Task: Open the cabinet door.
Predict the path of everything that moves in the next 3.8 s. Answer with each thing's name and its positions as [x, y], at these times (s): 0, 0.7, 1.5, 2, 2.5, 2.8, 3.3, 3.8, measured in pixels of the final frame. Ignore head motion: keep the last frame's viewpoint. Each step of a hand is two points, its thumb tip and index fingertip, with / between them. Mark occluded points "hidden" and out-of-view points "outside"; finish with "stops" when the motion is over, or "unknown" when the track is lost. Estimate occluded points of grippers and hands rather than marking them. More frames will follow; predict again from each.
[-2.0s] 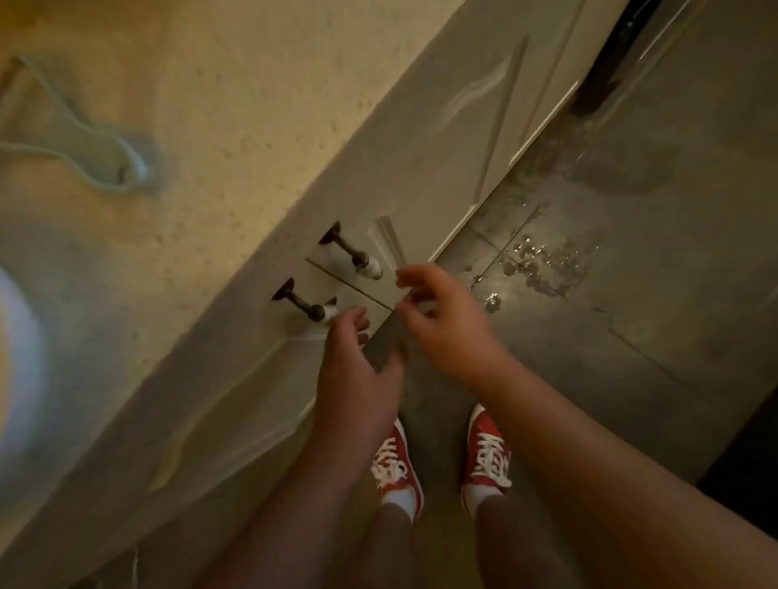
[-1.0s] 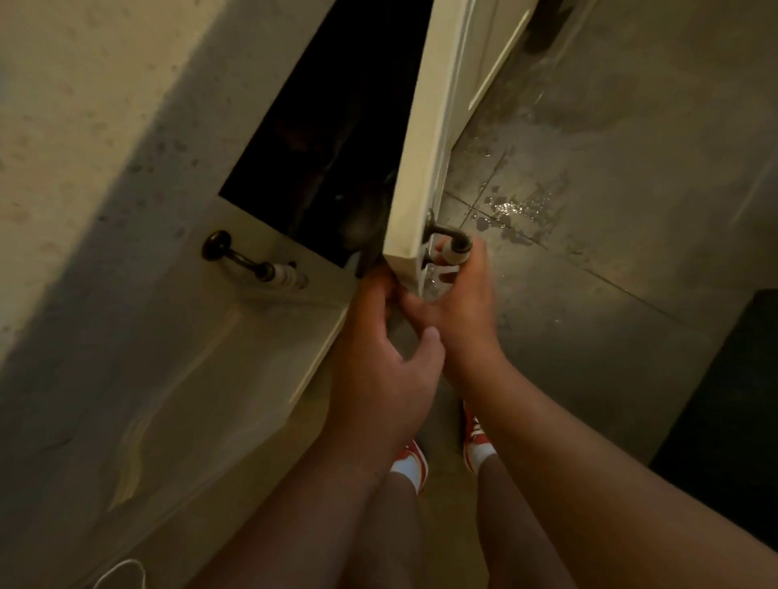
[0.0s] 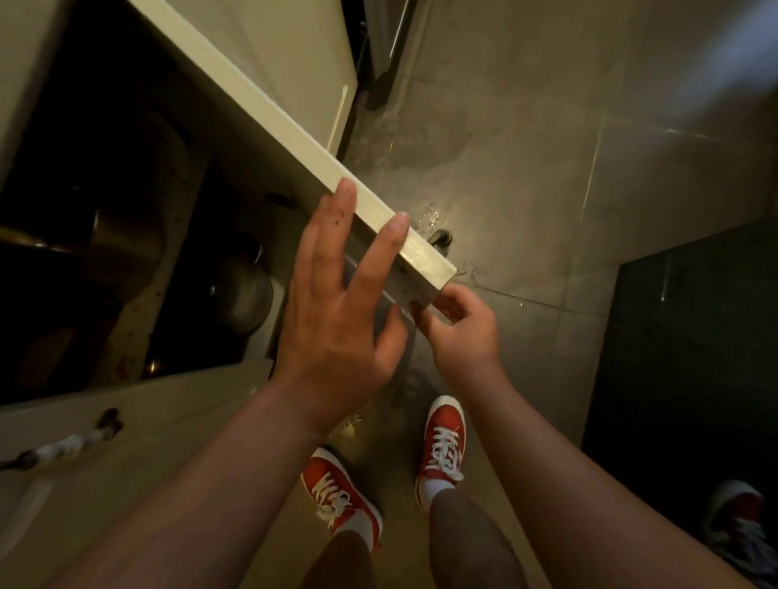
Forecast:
white cabinet door with handle: [298, 182] [335, 95] [333, 142] stops
white cabinet door with handle: [109, 468] [109, 468] [109, 468] [109, 468] [66, 535] [87, 533] outside outside
left hand: [396, 298]/[391, 214] [499, 151]/[511, 10] [343, 253]/[340, 242] [177, 381]/[163, 377] [132, 408]/[54, 441] [158, 421]/[98, 453] [156, 539]/[153, 579] outside
right hand: [409, 307]/[419, 292] [488, 164]/[496, 149] [402, 252]/[398, 244] [241, 328]/[223, 323] [157, 410]/[120, 380] [189, 399]/[154, 394] [197, 506]/[238, 492] outside

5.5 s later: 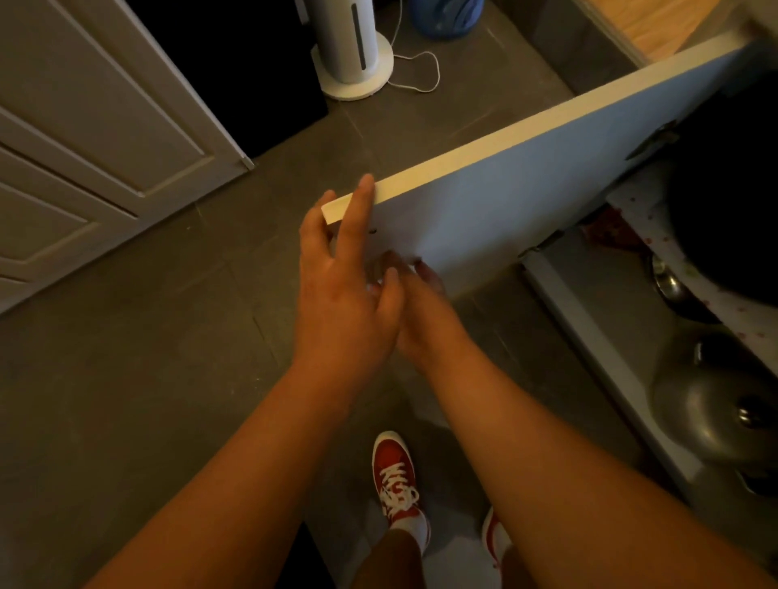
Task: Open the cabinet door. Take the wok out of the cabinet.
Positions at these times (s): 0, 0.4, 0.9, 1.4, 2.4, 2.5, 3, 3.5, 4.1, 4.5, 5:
white cabinet door with handle: [523, 188] [514, 233] [514, 233] [514, 233] [514, 233] [514, 233] [514, 233] [514, 233] [514, 233] [514, 233] hidden
black wok with wooden handle: [729, 200] [729, 200] [729, 200] [712, 236] [717, 272] [719, 289] [763, 474] outside hidden hidden hidden
left hand: [396, 265]/[364, 175] [501, 371]/[510, 362] [731, 418]/[741, 423] outside [767, 409]/[777, 425] [753, 438]/[768, 456] outside unknown
right hand: [387, 267]/[401, 256] [527, 358]/[543, 341] outside outside [721, 459]/[743, 470] [711, 491]/[729, 502] outside unknown

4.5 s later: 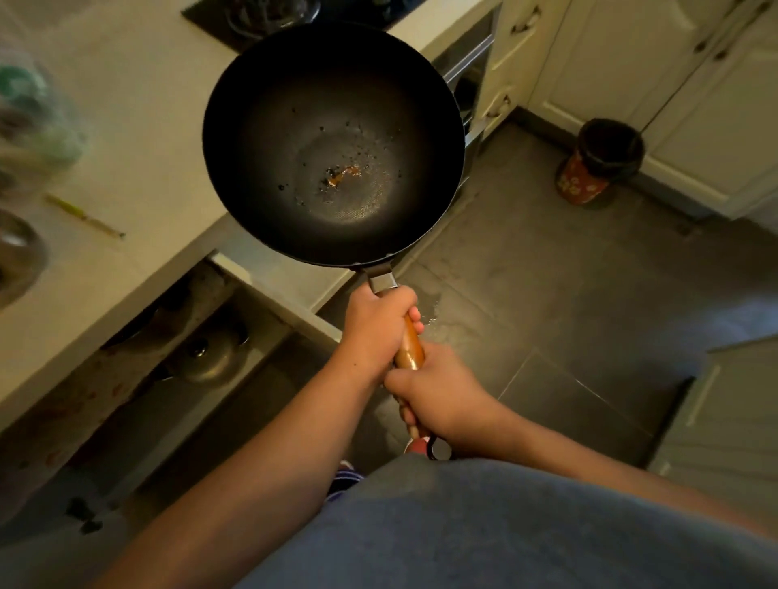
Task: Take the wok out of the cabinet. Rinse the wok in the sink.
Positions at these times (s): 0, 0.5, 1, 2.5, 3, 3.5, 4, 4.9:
black wok with wooden handle: [334, 146] [533, 31] outside outside outside outside outside outside
left hand: [412, 300]/[415, 303] [529, 201]/[536, 195] [652, 118]/[660, 114] outside outside outside outside outside
right hand: [389, 387]/[389, 382] [499, 254]/[502, 248] [612, 152]/[619, 142] outside outside outside outside outside

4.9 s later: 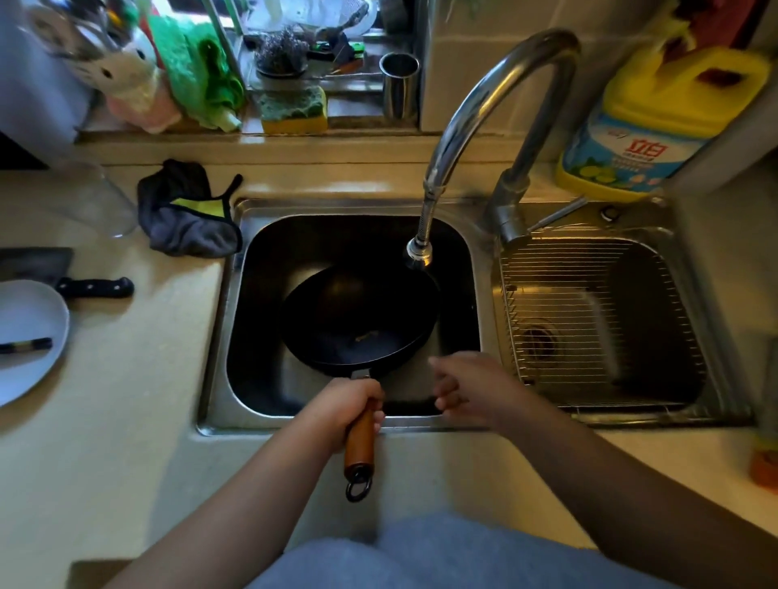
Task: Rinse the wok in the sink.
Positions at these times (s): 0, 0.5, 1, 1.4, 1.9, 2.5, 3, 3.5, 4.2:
black wok with wooden handle: [361, 318] [381, 328] [396, 332] [399, 335] [391, 337] [362, 331] [370, 323] [382, 314] [394, 341]
left hand: [381, 398]/[381, 400] [393, 425]/[397, 433] [408, 430]/[413, 443] [410, 430]/[413, 441] [401, 437]/[406, 447] [382, 477]/[376, 463] [417, 524]/[399, 490] [390, 534]/[365, 487] [375, 567]/[375, 515]
right hand: [430, 360]/[429, 376] [543, 224]/[539, 228] [557, 209]/[550, 213] [556, 221]/[551, 219] [419, 390]/[415, 403] [347, 412]/[356, 417] [362, 446]/[363, 446] [352, 458]/[354, 460] [353, 455]/[355, 456]

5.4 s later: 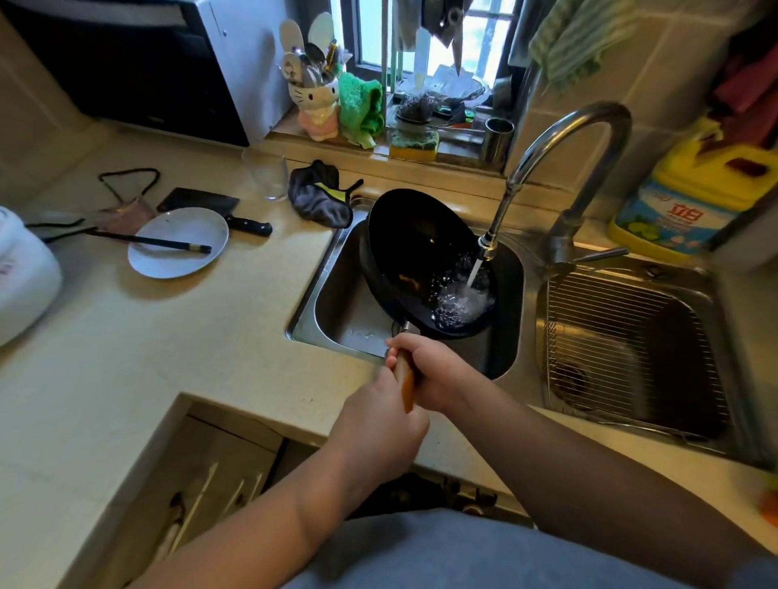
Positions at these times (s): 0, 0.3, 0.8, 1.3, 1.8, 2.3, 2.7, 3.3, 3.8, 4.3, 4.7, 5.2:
black wok with wooden handle: [428, 262] [436, 271] [402, 258] [395, 263] [422, 286] [450, 275] [469, 263] [495, 266] [507, 263] [478, 246] [452, 258] [437, 276]
left hand: [417, 401]/[405, 380] [411, 410]/[393, 381] [431, 397]/[413, 389] [424, 374]/[423, 373] [451, 354]/[436, 351] [483, 345]/[474, 342] [478, 337]/[468, 332] [471, 316]/[461, 308] [482, 290]/[469, 290] [461, 264]/[452, 268] [428, 290]/[417, 299] [413, 345]/[413, 344]
right hand: [385, 347]/[392, 349] [381, 354]/[393, 361] [378, 347]/[388, 346] [374, 332]/[379, 333] [402, 327]/[406, 330] [437, 308]/[448, 311] [445, 298]/[452, 306] [460, 286]/[459, 291] [467, 273]/[462, 278] [435, 256]/[430, 263] [410, 265]/[416, 278] [392, 294]/[397, 320]

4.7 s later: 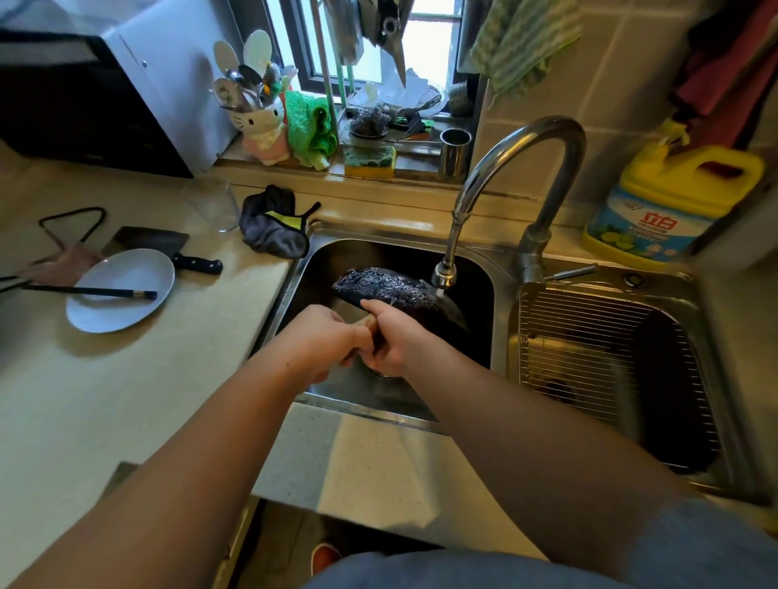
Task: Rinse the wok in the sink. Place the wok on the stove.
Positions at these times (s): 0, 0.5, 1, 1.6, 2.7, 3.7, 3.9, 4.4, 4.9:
black wok with wooden handle: [399, 298] [385, 319] [391, 327] [404, 329] [322, 327] [316, 310] [292, 348] outside hidden
left hand: [369, 342]/[361, 349] [356, 404]/[357, 402] [360, 442]/[365, 436] [376, 443]/[377, 442] [309, 449]/[306, 457] [402, 549]/[390, 514] [442, 575]/[422, 570] outside outside
right hand: [358, 304]/[363, 322] [341, 338]/[348, 367] [570, 272]/[564, 280] [572, 259]/[565, 269] [301, 394]/[294, 400] [318, 427]/[328, 436] [333, 492]/[335, 495] outside outside

